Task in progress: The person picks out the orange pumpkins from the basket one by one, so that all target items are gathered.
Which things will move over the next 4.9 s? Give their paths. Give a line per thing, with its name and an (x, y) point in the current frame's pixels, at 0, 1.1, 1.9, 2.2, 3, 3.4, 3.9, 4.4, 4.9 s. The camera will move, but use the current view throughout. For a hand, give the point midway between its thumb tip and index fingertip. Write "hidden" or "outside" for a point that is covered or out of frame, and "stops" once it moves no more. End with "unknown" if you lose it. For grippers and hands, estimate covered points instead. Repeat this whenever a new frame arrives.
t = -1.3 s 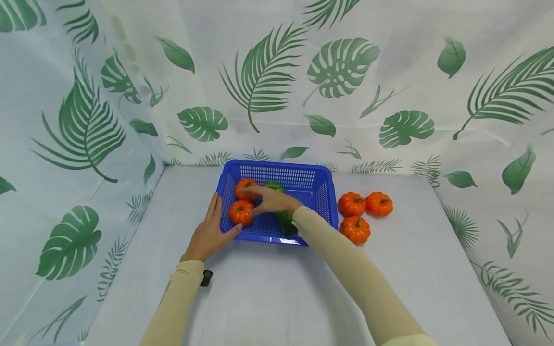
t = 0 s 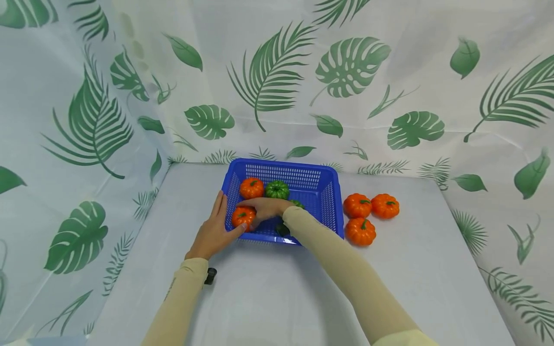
orange pumpkin: (244, 218) (251, 207) (272, 199) (281, 199) (305, 199) (318, 201) (333, 202) (351, 205) (372, 219)
right hand: (252, 217) (258, 204) (278, 197) (287, 196) (311, 196) (324, 197) (341, 199) (359, 201) (382, 214)

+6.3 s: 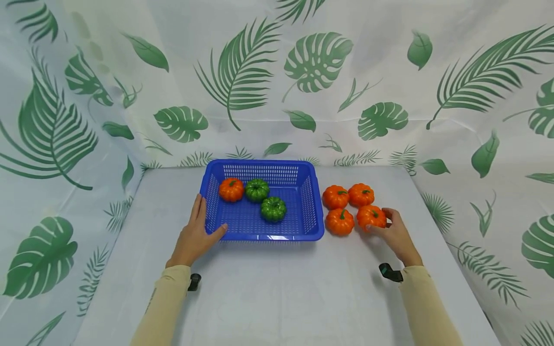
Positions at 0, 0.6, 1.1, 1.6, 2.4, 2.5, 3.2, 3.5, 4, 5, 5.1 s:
right hand: (382, 215) (379, 217) (379, 217) (391, 211) (380, 191) (378, 189) (346, 174) (328, 172) (303, 168) (261, 163) (257, 163)

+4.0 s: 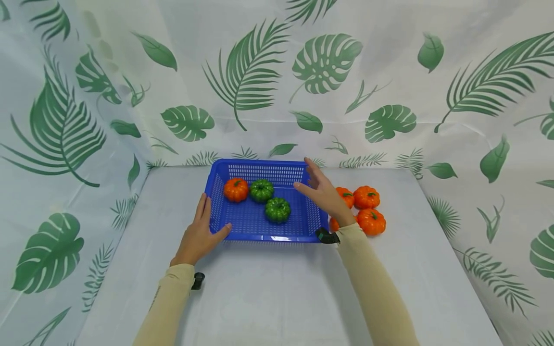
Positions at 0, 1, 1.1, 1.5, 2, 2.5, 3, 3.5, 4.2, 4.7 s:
right hand: (309, 169) (267, 163) (263, 164) (250, 167) (241, 175) (236, 181) (236, 186) stops

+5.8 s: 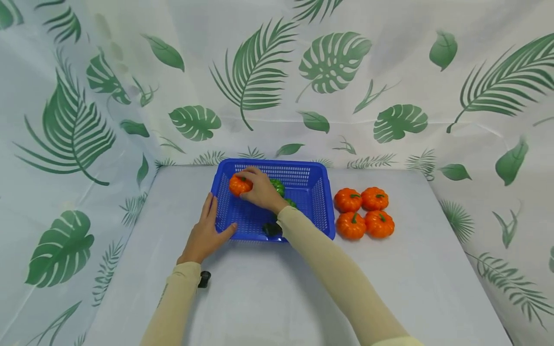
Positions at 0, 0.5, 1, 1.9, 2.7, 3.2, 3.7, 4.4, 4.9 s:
orange pumpkin: (241, 185) (250, 186) (261, 187) (287, 190) (317, 195) (339, 195) (361, 198) (390, 202) (408, 208)
right hand: (247, 185) (256, 186) (266, 188) (293, 191) (323, 196) (347, 196) (367, 197) (397, 200) (416, 206)

